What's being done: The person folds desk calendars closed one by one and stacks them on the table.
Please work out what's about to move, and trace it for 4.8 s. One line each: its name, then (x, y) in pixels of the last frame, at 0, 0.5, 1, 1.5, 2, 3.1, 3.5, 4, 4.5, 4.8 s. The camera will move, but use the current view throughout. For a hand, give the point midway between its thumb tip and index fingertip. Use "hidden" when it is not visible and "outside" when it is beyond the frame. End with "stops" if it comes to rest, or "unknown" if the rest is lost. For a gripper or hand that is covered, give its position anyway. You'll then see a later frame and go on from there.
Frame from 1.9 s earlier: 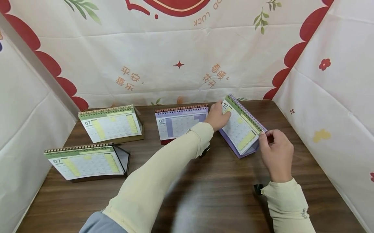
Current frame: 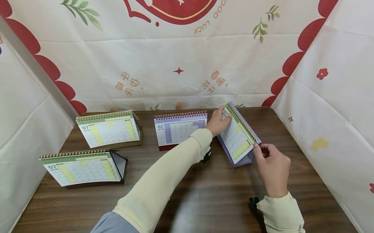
right hand: (264, 146) (262, 148) (260, 150) (260, 150) (260, 149) (264, 151) (262, 149) (261, 145) (260, 142) (260, 137)

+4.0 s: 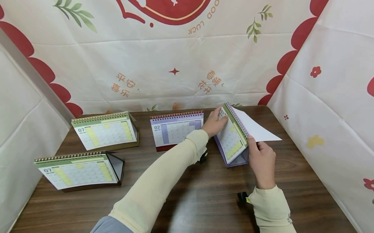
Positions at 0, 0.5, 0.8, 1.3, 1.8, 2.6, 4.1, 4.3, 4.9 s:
left hand: (230, 110) (230, 110) (230, 110) (230, 110) (231, 109) (265, 56) (243, 111) (243, 110) (244, 108)
right hand: (257, 144) (256, 140) (256, 135) (254, 138) (254, 138) (255, 138) stops

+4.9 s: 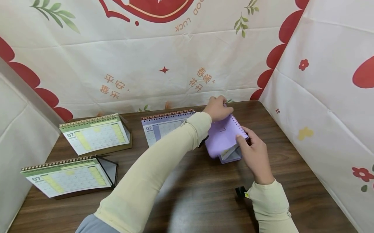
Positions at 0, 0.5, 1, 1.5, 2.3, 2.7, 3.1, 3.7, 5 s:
purple desk calendar: (226, 135) (227, 135) (230, 136) (235, 134) (239, 126) (235, 129) (207, 140) (174, 143) (169, 137)
left hand: (235, 104) (235, 104) (230, 103) (222, 112) (220, 121) (216, 129) (186, 145) (153, 143) (144, 131)
right hand: (245, 131) (245, 133) (255, 143) (265, 137) (268, 121) (265, 118) (239, 127) (208, 132) (206, 120)

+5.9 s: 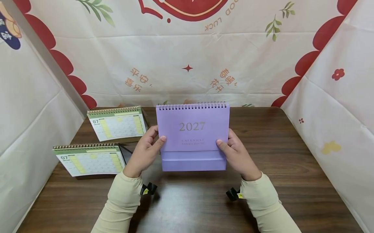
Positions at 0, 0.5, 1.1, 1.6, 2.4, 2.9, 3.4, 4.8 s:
purple desk calendar: (193, 137) (191, 154) (190, 160) (191, 159) (191, 165) stops
left hand: (172, 132) (174, 149) (174, 156) (174, 156) (177, 152) (194, 158) unknown
right hand: (222, 135) (219, 148) (216, 153) (214, 152) (215, 150) (202, 156) stops

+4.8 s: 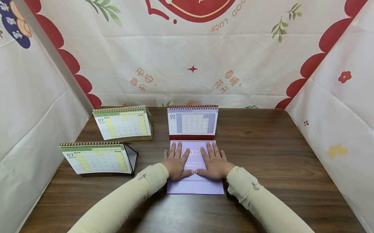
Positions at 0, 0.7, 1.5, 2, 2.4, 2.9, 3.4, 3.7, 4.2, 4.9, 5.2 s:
purple desk calendar: (195, 166) (195, 167) (195, 166) (202, 161) (230, 156) (260, 158) (261, 164) (260, 165) (264, 164) stops
right hand: (205, 159) (205, 158) (221, 158) (233, 151) (257, 143) (286, 147) (285, 153) (284, 154) (269, 131) (219, 117) (218, 119)

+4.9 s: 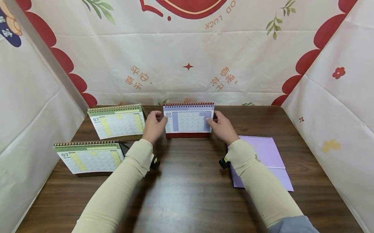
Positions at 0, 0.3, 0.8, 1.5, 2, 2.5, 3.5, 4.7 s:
left hand: (170, 115) (174, 119) (173, 119) (174, 113) (177, 109) (177, 108) (179, 104) (180, 106)
right hand: (215, 115) (214, 117) (214, 119) (210, 126) (205, 130) (202, 133) (211, 127) (202, 116)

